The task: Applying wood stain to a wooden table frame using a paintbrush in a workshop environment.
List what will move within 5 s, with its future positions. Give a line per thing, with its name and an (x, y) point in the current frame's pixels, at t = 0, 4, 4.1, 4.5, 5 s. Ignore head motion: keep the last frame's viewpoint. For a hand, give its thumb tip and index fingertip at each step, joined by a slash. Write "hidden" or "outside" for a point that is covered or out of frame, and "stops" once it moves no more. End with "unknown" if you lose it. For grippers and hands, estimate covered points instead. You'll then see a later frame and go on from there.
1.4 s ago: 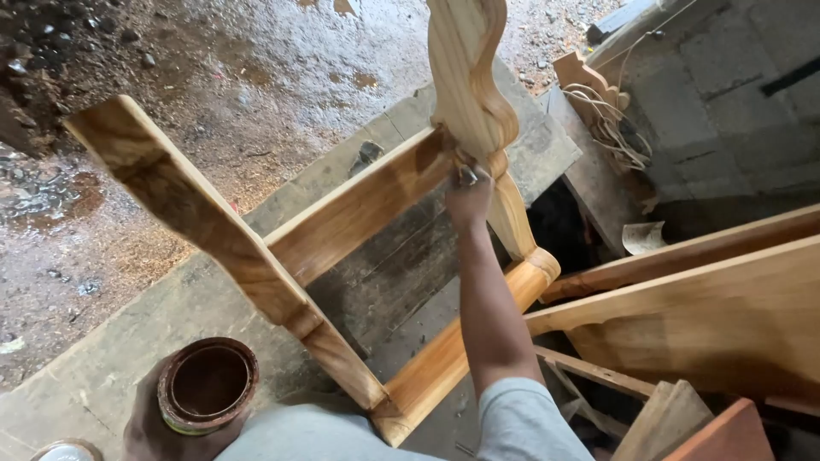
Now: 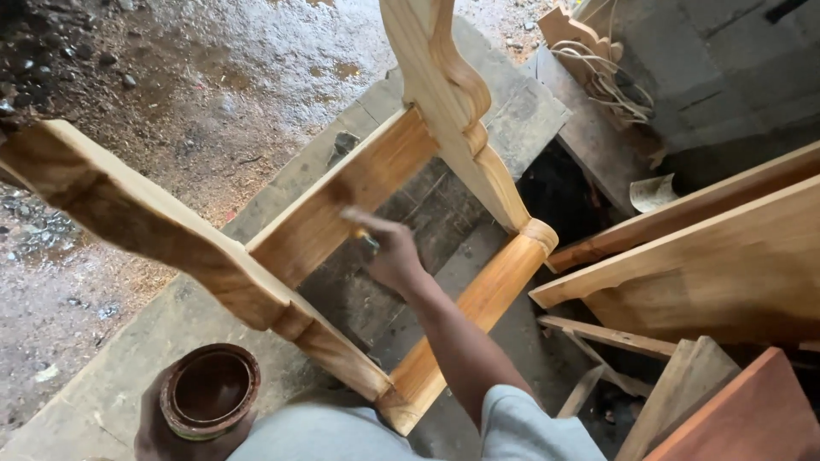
yellow-handled paintbrush: (363, 230) (440, 161) (420, 164) (401, 166) (313, 234)
right hand: (357, 238)/(343, 214) (420, 150)/(430, 144) (415, 167)/(408, 159) (391, 165)/(388, 159) (313, 226)/(297, 219)

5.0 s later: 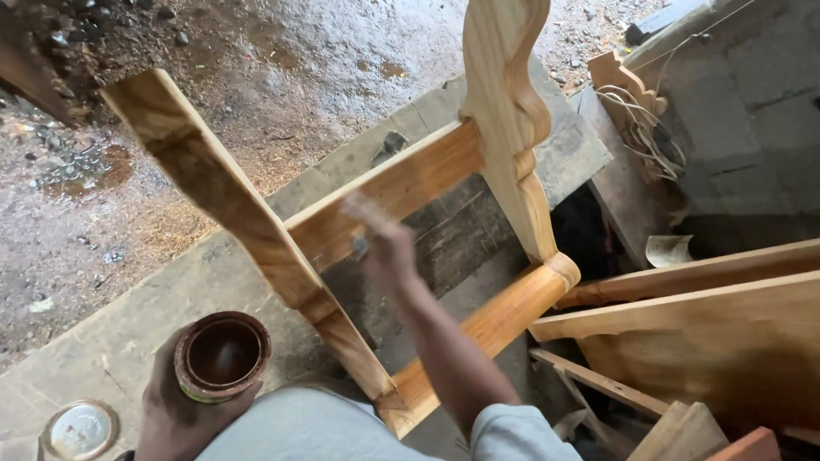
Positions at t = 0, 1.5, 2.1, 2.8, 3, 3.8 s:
yellow-handled paintbrush: (357, 228) (401, 168) (359, 257) (478, 200) (458, 208) (369, 266)
left hand: (255, 384)/(193, 329) (244, 391)/(179, 337) (256, 384)/(199, 327) (253, 392)/(187, 341) stops
right hand: (359, 220)/(346, 211) (398, 180)/(394, 180) (339, 261)/(341, 252) (461, 195)/(468, 190) (451, 219)/(449, 208) (352, 282)/(349, 262)

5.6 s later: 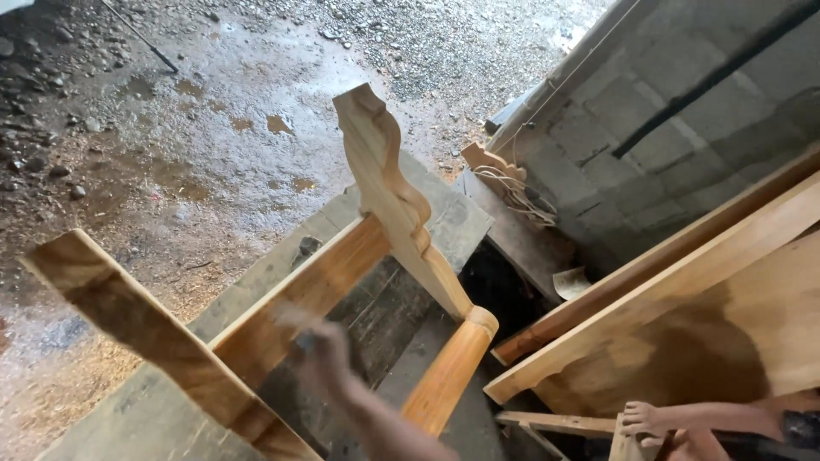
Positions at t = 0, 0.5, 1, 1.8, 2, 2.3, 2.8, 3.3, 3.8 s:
yellow-handled paintbrush: (297, 332) (378, 238) (378, 260) (319, 311) (310, 339) (357, 269) (217, 368) (190, 275) (153, 221)
right hand: (284, 341)/(280, 341) (370, 241)/(369, 247) (362, 269)/(368, 266) (310, 323)/(306, 307) (305, 344)/(298, 331) (347, 276)/(342, 267) (202, 366)/(161, 367) (175, 291)/(150, 289) (148, 239)/(124, 230)

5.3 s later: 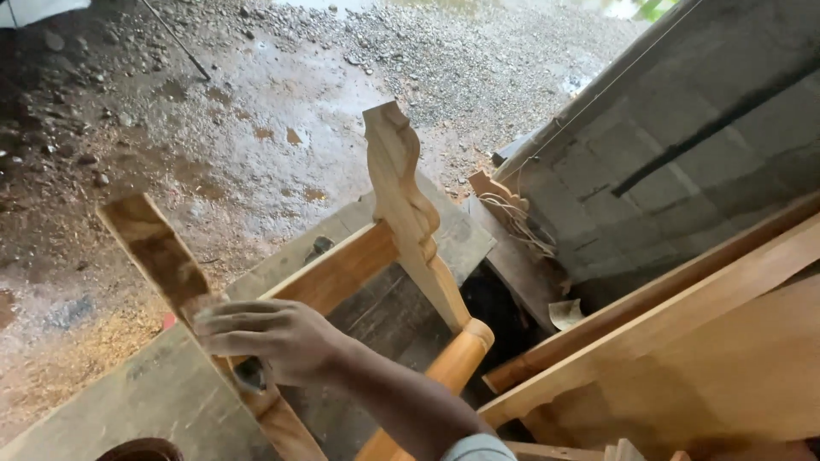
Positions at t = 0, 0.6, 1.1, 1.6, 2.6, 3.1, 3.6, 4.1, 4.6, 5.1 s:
yellow-handled paintbrush: (237, 356) (242, 367) (240, 370) (219, 316) (217, 397) (225, 366) (221, 391) (237, 389) (246, 420) (353, 457)
right hand: (227, 358)/(208, 357) (219, 371)/(206, 364) (247, 377)/(207, 374) (226, 313)/(195, 317) (195, 391)/(183, 388) (201, 381)/(197, 375) (184, 401)/(174, 399) (194, 406)/(188, 400) (216, 427)/(203, 422) (330, 456)/(329, 450)

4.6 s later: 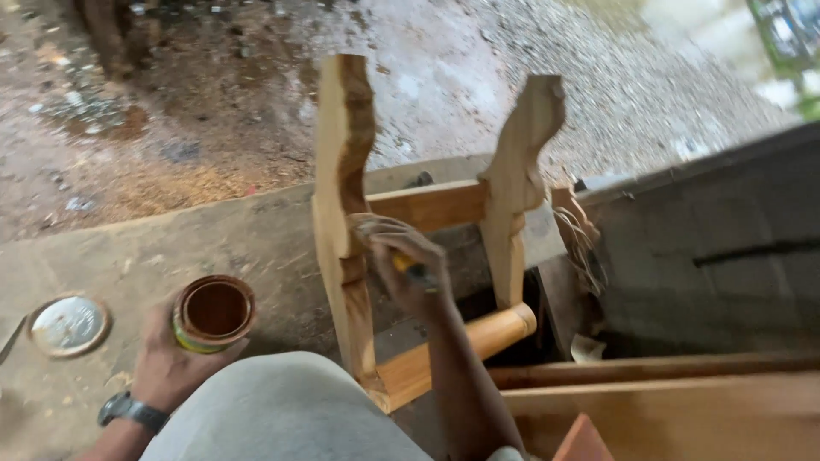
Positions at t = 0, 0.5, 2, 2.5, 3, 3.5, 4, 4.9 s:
yellow-handled paintbrush: (397, 257) (443, 333) (512, 362) (489, 372) (492, 382) (485, 383) (543, 378) (577, 355)
carved wooden table frame: (425, 209) (425, 209) (413, 199) (401, 204) (417, 206) (418, 208) (485, 180) (450, 210)
right hand: (375, 252)/(368, 243) (425, 323)/(426, 319) (496, 339)/(497, 352) (484, 345)/(480, 359) (485, 360)/(481, 365) (482, 361)/(477, 371) (526, 365)/(532, 367) (546, 351)/(560, 342)

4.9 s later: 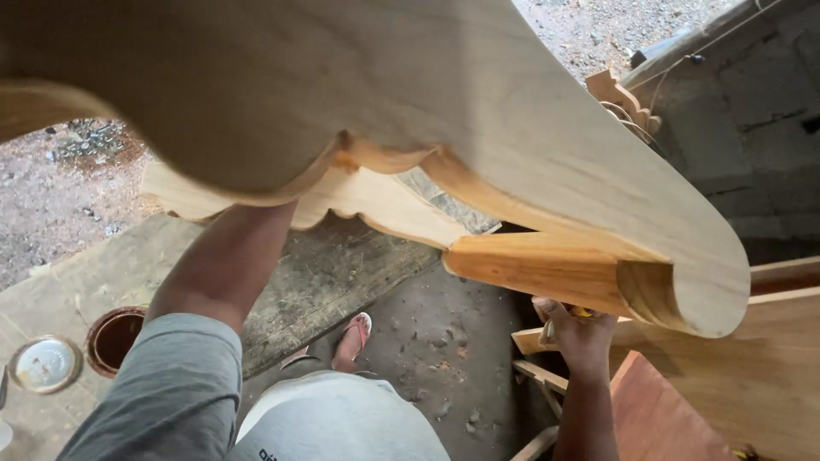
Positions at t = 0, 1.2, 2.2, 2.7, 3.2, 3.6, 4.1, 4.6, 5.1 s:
yellow-handled paintbrush: (574, 314) (258, 222) (274, 216) (322, 324) (229, 339) (253, 324) (282, 318) (213, 327) (281, 312)
open can of wood stain: (119, 341) (119, 341) (121, 345) (166, 345) (204, 340) (207, 340) (227, 333) (218, 331) (218, 325)
carved wooden table frame: (384, 166) (307, 122) stops
left hand: (370, 110)/(366, 78) (174, 398)/(176, 404) (160, 362)/(101, 312) (192, 380)/(168, 312) (234, 368)/(199, 304) (229, 364)/(201, 303) (237, 364)/(218, 297) (230, 360)/(214, 295) (225, 361)/(211, 292)
right hand: (534, 313)/(550, 300) (260, 202)/(237, 186) (265, 218)/(265, 198) (346, 299)/(327, 311) (217, 349)/(237, 333) (236, 332)/(256, 323) (274, 320)/(284, 322) (198, 335)/(214, 321) (266, 320)/(283, 312)

